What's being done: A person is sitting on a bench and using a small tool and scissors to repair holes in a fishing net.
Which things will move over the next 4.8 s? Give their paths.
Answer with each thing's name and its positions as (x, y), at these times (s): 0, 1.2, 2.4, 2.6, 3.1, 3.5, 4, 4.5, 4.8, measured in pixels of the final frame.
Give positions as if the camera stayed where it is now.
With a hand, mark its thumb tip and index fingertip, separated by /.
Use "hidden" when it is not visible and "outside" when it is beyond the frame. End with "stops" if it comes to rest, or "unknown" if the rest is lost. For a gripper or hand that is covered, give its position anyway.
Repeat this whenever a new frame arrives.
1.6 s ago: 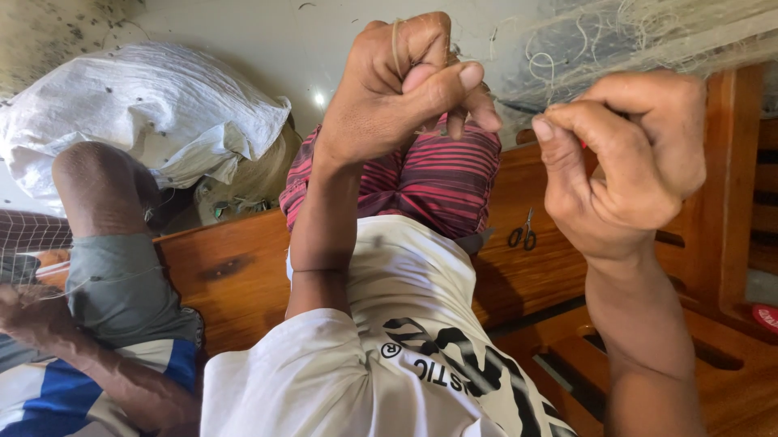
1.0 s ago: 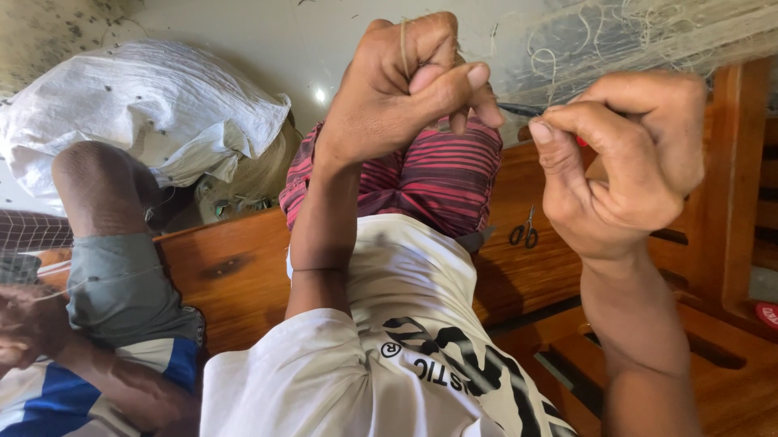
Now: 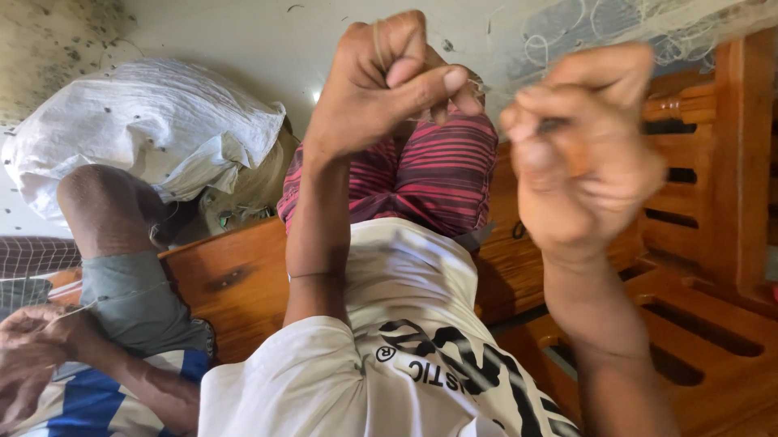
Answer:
black netting needle: (550, 125) (572, 122) (594, 153) (577, 156) (527, 176) (527, 184) (550, 189) (585, 192) (592, 191)
pale fishing net: (626, 27) (574, 48) (574, 57) (578, 59) (587, 79) (572, 89) (567, 95) (573, 104) (574, 108)
left hand: (464, 76)/(396, 83) (466, 92)/(407, 90) (459, 109)/(441, 85) (475, 115)/(482, 42) (481, 135)/(479, 118) (485, 131)/(483, 128) (473, 138)/(477, 145) (478, 145)/(474, 152) (477, 149)/(469, 157)
right hand: (523, 137)/(530, 112) (527, 109)/(534, 105) (544, 147)/(544, 138) (537, 156)/(531, 150) (499, 174)/(493, 170) (499, 181)/(493, 177) (517, 189)/(516, 183) (542, 196)/(539, 189) (547, 198)/(545, 191)

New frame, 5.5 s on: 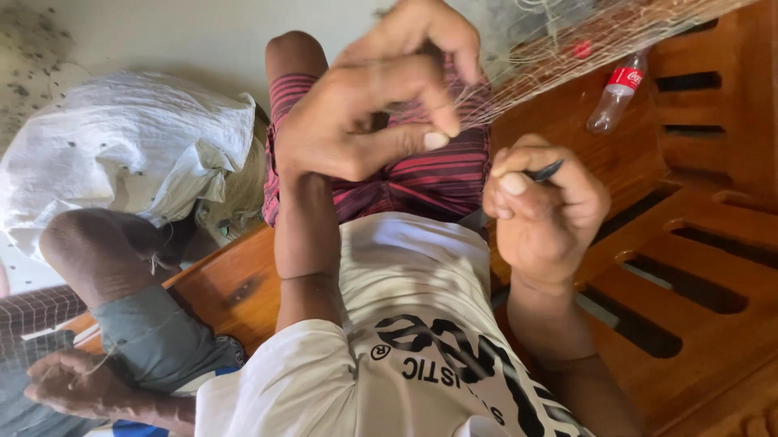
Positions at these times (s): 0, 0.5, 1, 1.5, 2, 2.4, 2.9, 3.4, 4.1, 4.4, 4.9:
black netting needle: (543, 172) (549, 183) (431, 197) (380, 171) (409, 171) (504, 124) (495, 81) (270, 291) (494, 88) (458, 75) (456, 95)
pale fishing net: (577, 42) (587, 29) (584, 30) (540, 17) (559, 9) outside outside (558, 2) outside outside outside
left hand: (450, 133)/(449, 135) (417, 132)/(423, 132) (436, 160)/(425, 133) (436, 120)/(398, 113) (436, 93)/(389, 91) (431, 75)/(384, 77) (413, 54)/(368, 64) (458, 90)/(373, 72) (395, 53)/(383, 78) (398, 68)/(387, 83) (407, 71)/(393, 87)
right hand: (509, 181)/(506, 173) (509, 190)/(500, 183) (431, 206)/(423, 155) (380, 181)/(394, 147) (408, 178)/(413, 142) (507, 141)/(511, 81) (496, 92)/(515, 58) (233, 297)/(230, 290) (497, 107)/(499, 86) (476, 91)/(479, 71) (490, 99)/(478, 81)

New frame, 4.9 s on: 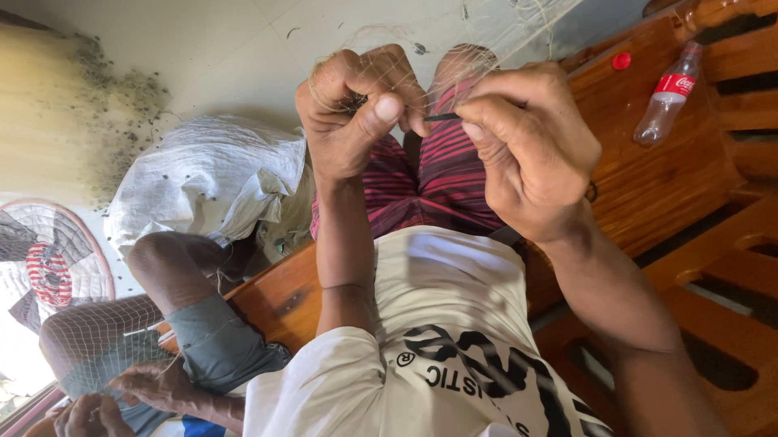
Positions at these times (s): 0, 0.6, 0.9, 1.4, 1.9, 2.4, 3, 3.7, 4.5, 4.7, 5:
black netting needle: (444, 117) (404, 123) (397, 208) (335, 287) (477, 197) (436, 163) (447, 157) (488, 235) (429, 258) (434, 204) (441, 121)
pale fishing net: (504, 34) (508, 36) (496, 36) (508, 36) (509, 38) (502, 42) (483, 49) (482, 48) (493, 48) stops
left hand: (395, 101)/(391, 114) (410, 112)/(407, 117) (396, 107)/(392, 124) (416, 133)/(365, 122) (411, 118)/(363, 119) (419, 129)/(370, 132) (412, 133)/(367, 131) (410, 119)/(368, 120) (422, 123)/(370, 123) (424, 121)/(373, 120) (426, 129)/(372, 127)
right hand: (472, 117)/(463, 103) (420, 138)/(415, 102) (370, 245)/(373, 254) (351, 266)/(337, 268) (492, 187)/(511, 155) (436, 153)/(449, 124) (459, 152)/(478, 104) (509, 267)/(515, 250) (437, 268)/(427, 248) (500, 166)/(482, 141) (453, 127)/(456, 108)

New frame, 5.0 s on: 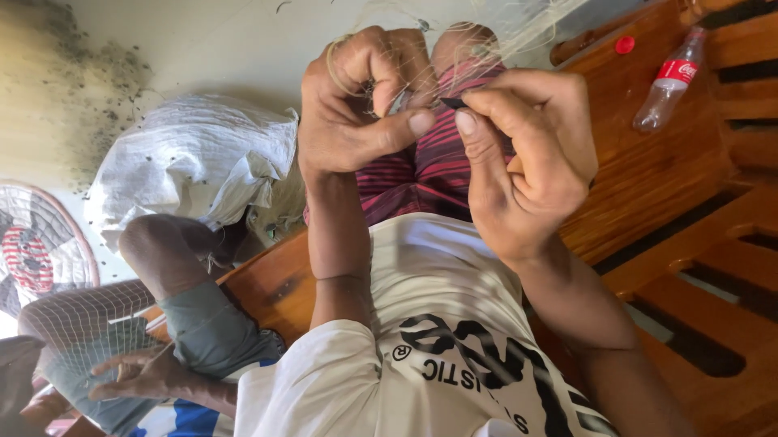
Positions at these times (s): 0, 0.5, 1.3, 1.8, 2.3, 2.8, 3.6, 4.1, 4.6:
black netting needle: (455, 103) (450, 111) (448, 138) (446, 127) (463, 105) (466, 101) (578, 48) outside outside
pale fishing net: (517, 27) (518, 33) (556, 33) (565, 14) outside outside outside outside hidden
left hand: (437, 113)/(377, 109) (437, 113)/(376, 110) (427, 135)/(383, 122) (445, 113)/(399, 103) (455, 101)/(407, 97) (453, 91)/(411, 84) (566, 53)/(553, 29) outside outside
right hand: (469, 111)/(470, 90) (461, 118)/(467, 101) (477, 138)/(483, 127) (479, 119)/(469, 116) (483, 111)/(472, 105) (491, 99)/(502, 87) (586, 41)/(609, 24) outside outside

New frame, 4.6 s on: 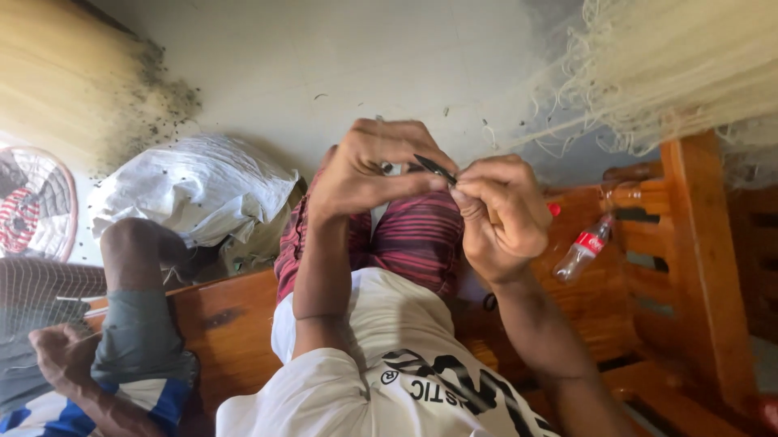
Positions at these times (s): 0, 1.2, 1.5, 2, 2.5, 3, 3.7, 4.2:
black netting needle: (438, 170) (426, 237) (398, 238) (366, 244) (340, 231) (335, 236) (327, 243) (326, 254)
pale fishing net: (663, 67) (628, 37) (507, 40) (399, 100) (384, 119) (386, 116) (374, 106) (366, 113)
left hand: (446, 184)/(454, 174) (306, 126)/(319, 137) (235, 168)/(230, 162) (250, 186)/(204, 190) (261, 193)/(222, 201) (262, 198)/(223, 199) (269, 201)/(222, 188) (270, 188)/(204, 177)
right hand: (455, 178)/(459, 183) (445, 248)/(433, 235) (419, 243)/(407, 230) (380, 244)/(363, 234) (314, 234)/(317, 218) (288, 197)/(291, 192) (296, 210)/(301, 203) (293, 221)/(308, 210)

